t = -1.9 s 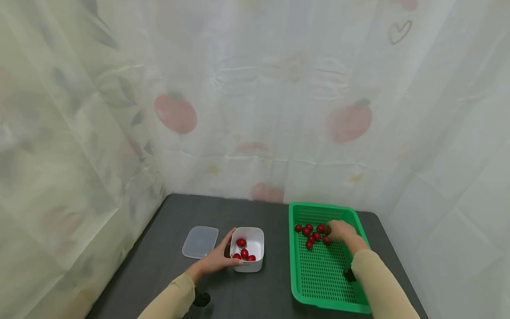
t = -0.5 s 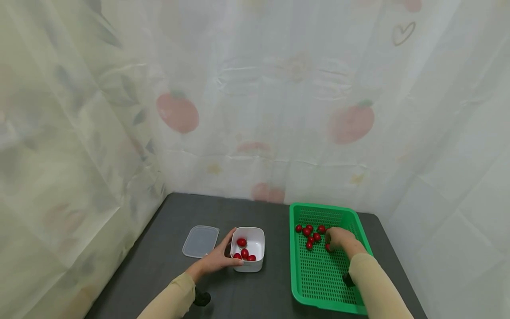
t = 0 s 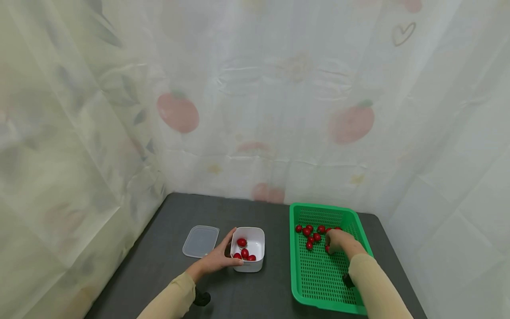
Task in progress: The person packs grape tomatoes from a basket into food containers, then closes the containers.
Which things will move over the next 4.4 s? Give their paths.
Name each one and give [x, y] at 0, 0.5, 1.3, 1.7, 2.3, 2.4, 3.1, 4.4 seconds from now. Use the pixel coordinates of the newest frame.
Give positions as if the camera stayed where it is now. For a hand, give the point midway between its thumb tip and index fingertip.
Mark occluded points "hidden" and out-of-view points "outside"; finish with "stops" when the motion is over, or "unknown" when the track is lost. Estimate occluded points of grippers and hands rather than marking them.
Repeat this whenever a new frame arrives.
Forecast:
red grape tomato: [328, 249] [328, 242] [297, 224] [279, 226] [262, 230] [260, 231] [255, 237] [251, 246]
right hand: [323, 250] [324, 244] [291, 226] [272, 228] [255, 232] [254, 232] [248, 238] [263, 228]

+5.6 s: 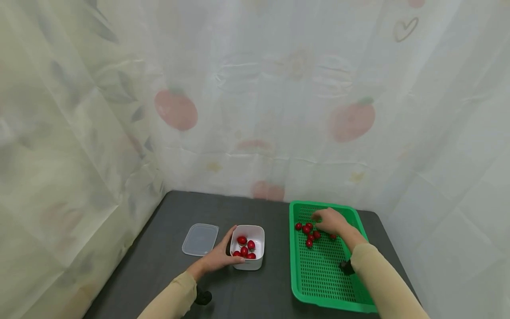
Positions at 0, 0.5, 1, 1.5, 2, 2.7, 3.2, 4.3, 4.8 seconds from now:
red grape tomato: [316, 235] [316, 235] [317, 237] [319, 242] [319, 243] [320, 242] [319, 232] [276, 225] [260, 230]
right hand: [309, 224] [312, 232] [312, 237] [315, 242] [314, 241] [315, 242] [314, 234] [269, 227] [255, 232]

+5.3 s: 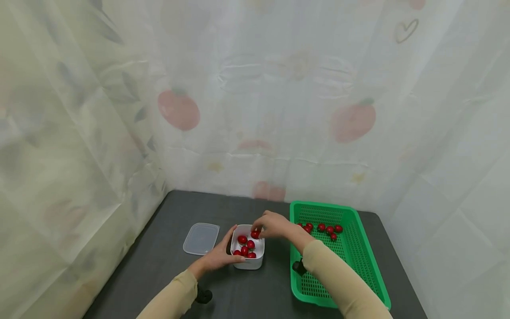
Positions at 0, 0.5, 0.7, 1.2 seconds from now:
red grape tomato: [255, 234] [254, 238] [258, 253] [258, 253]

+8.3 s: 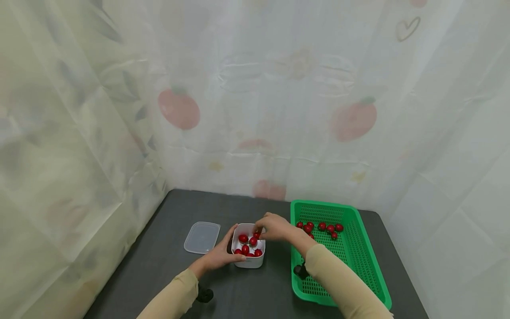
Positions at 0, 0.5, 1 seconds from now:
red grape tomato: [257, 235] [254, 237] [251, 253]

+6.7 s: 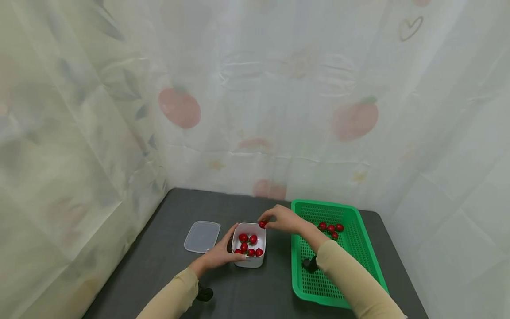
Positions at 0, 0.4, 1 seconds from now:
red grape tomato: [262, 224] [257, 228] [255, 234]
right hand: [256, 226] [251, 230] [248, 236]

